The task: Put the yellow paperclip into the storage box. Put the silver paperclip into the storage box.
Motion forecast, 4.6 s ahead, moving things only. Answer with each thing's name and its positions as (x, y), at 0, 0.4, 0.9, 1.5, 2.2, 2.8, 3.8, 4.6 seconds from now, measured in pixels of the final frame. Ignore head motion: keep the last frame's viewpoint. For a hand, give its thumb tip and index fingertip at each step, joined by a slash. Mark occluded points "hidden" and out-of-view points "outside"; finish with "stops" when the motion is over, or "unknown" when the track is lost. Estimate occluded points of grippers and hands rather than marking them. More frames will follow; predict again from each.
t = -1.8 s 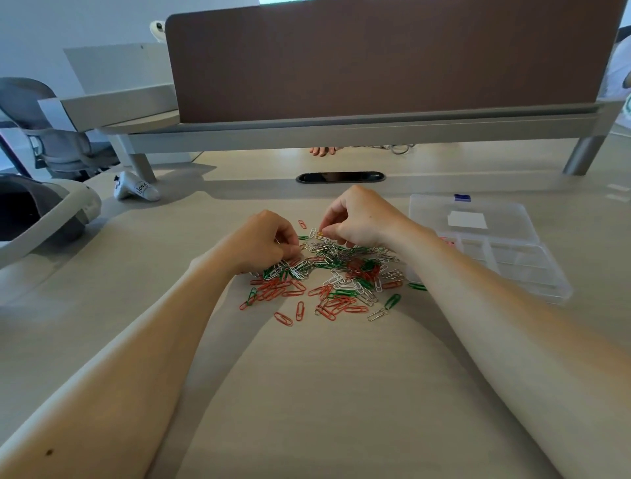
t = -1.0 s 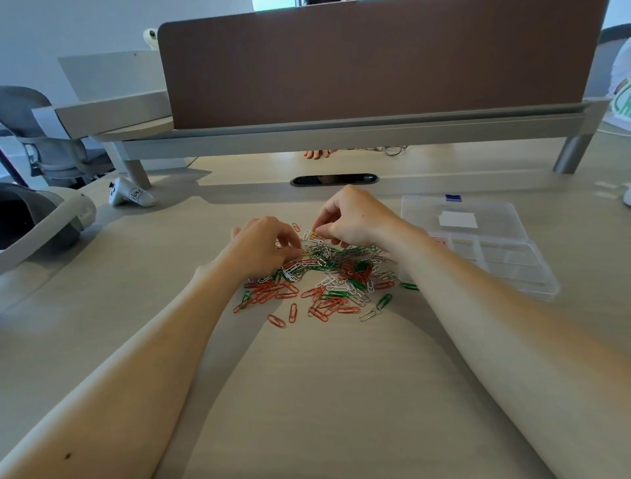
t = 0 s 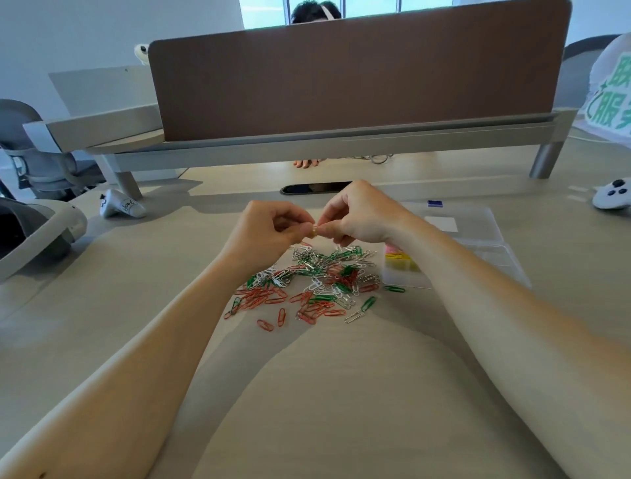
yellow paperclip: (314, 229) (408, 251) (410, 259) hidden hidden hidden hidden hidden
left hand: (309, 230)/(313, 224) (384, 260)/(386, 253) (362, 237)/(369, 237) (339, 251)/(339, 249) (361, 262)/(358, 256) (338, 268)/(337, 265) (374, 268)/(372, 261) (379, 267)/(376, 269)
right hand: (319, 230)/(320, 232) (410, 248)/(412, 248) (413, 251)/(408, 254) (372, 263)/(371, 259) (380, 250)/(375, 249) (367, 253)/(361, 241) (404, 230)/(402, 238) (452, 285)/(445, 248)

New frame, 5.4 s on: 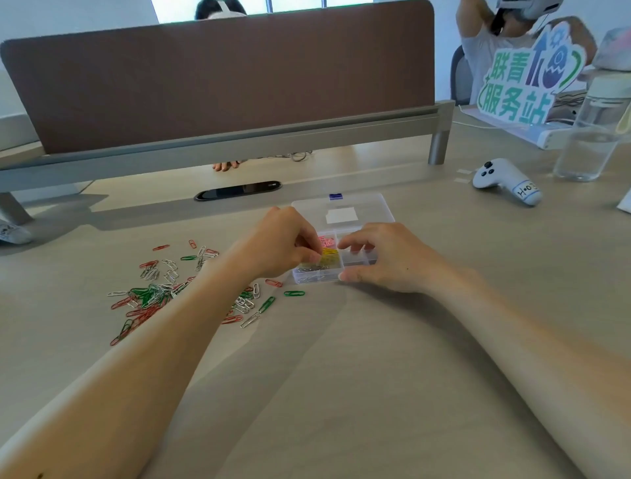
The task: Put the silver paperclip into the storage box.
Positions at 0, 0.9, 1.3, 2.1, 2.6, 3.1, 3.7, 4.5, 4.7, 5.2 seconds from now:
silver paperclip: hidden (255, 260) (250, 254) (259, 264) (313, 261) hidden hidden hidden hidden hidden
silver paperclip: hidden hidden hidden hidden hidden (236, 274) (243, 269) (296, 258) hidden hidden
clear plastic storage box: (345, 238) (339, 236) (341, 235) (341, 236) (340, 238) (323, 239) stops
left hand: (320, 256)/(322, 251) (252, 262)/(251, 261) (248, 248)/(248, 251) (255, 264)/(256, 268) (316, 252)/(314, 248) (233, 269)/(234, 264) (236, 266)/(239, 263) (296, 254)/(296, 251) (241, 237)/(244, 235) (212, 268)/(204, 265)
right hand: (334, 274)/(334, 241) (334, 272)/(332, 240) (335, 272)/(331, 240) (333, 272)/(331, 239) (330, 272)/(329, 241) (312, 272)/(312, 242) (312, 273)/(311, 243) (313, 277)/(314, 246) (308, 256)/(310, 236) (222, 254)/(219, 250)

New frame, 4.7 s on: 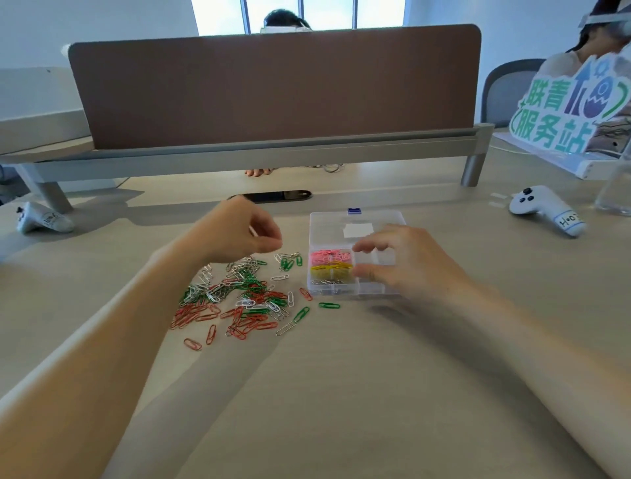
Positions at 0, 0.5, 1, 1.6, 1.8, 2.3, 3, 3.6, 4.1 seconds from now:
left hand: (280, 243)/(283, 242) (247, 272)/(238, 268) (235, 275)/(236, 260) (229, 270)/(234, 254) (234, 274)/(237, 256) (233, 275)/(240, 255) (234, 272)/(237, 259) (242, 272)/(243, 260) (238, 271)/(239, 269)
right hand: (348, 269)/(349, 248) (258, 259)/(255, 254) (251, 270)/(246, 260) (262, 250)/(248, 253) (258, 259)/(245, 261) (253, 261)/(252, 255) (257, 260)/(255, 259) (251, 265)/(246, 256) (247, 266)/(245, 263)

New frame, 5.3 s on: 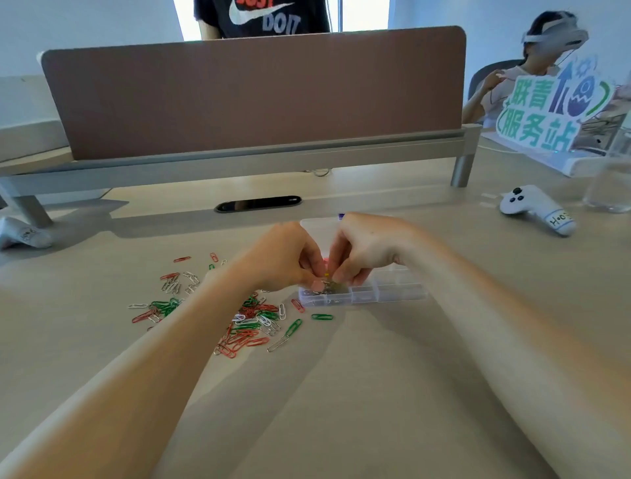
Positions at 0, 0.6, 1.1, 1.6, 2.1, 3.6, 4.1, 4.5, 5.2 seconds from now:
silver paperclip: hidden hidden hidden (269, 325) (267, 329) (263, 329) (288, 291) (321, 285) hidden
left hand: (322, 287)/(324, 276) (318, 277)/(320, 269) (256, 323)/(263, 314) (239, 322)/(241, 324) (255, 328)/(254, 330) (211, 348)/(217, 345) (216, 322)/(221, 321) (296, 277)/(302, 272) (191, 287)/(193, 280)
right hand: (338, 281)/(331, 276) (334, 278)/(323, 271) (271, 349)/(272, 342) (272, 325)/(277, 323) (278, 322)/(281, 323) (267, 323)/(269, 326) (290, 288)/(292, 294) (325, 279)/(326, 281) (268, 275)/(267, 277)

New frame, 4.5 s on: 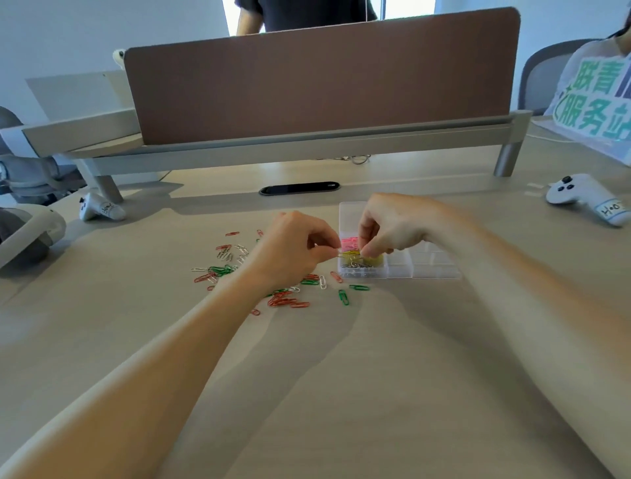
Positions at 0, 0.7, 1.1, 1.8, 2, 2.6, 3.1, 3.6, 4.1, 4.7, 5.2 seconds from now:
silver paperclip: hidden hidden hidden hidden (301, 257) (298, 240) (315, 223) (324, 221) (323, 239) (320, 241) (328, 215)
left hand: (338, 248)/(343, 245) (244, 255)/(245, 249) (259, 269)/(259, 265) (258, 267)/(258, 265) (258, 267)/(258, 265) (279, 247)/(277, 248) (305, 260)/(300, 261) (316, 251)/(314, 252) (293, 238)/(290, 242) (288, 232)/(287, 237) (300, 242)/(301, 244)
right hand: (363, 254)/(365, 255) (312, 248)/(310, 249) (283, 261)/(279, 254) (296, 248)/(293, 246) (301, 258)/(297, 253) (302, 241)/(301, 246) (316, 224)/(317, 227) (328, 221)/(327, 222) (324, 240)/(318, 237) (325, 240)/(323, 241) (331, 219)/(331, 221)

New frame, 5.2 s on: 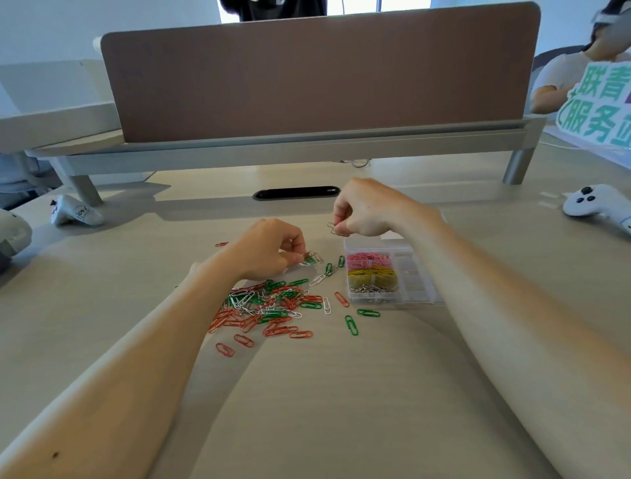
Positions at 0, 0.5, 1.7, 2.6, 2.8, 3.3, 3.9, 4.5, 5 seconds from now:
silver paperclip: (332, 227) (369, 246) (380, 266) hidden hidden hidden hidden hidden hidden
silver paperclip: (305, 261) (325, 250) (370, 274) hidden hidden hidden hidden hidden hidden
left hand: (299, 257)/(302, 260) (318, 251)/(317, 253) (369, 270)/(370, 264) (322, 255)/(326, 258) (368, 263)/(373, 262) (317, 251)/(320, 252) (248, 293)/(257, 288) (248, 289)/(256, 280) (244, 287)/(249, 288)
right hand: (335, 231)/(335, 234) (370, 254)/(371, 254) (389, 269)/(383, 263) (376, 254)/(378, 260) (379, 250)/(381, 258) (373, 266)/(375, 266) (258, 289)/(255, 281) (254, 290)/(253, 284) (262, 279)/(262, 284)

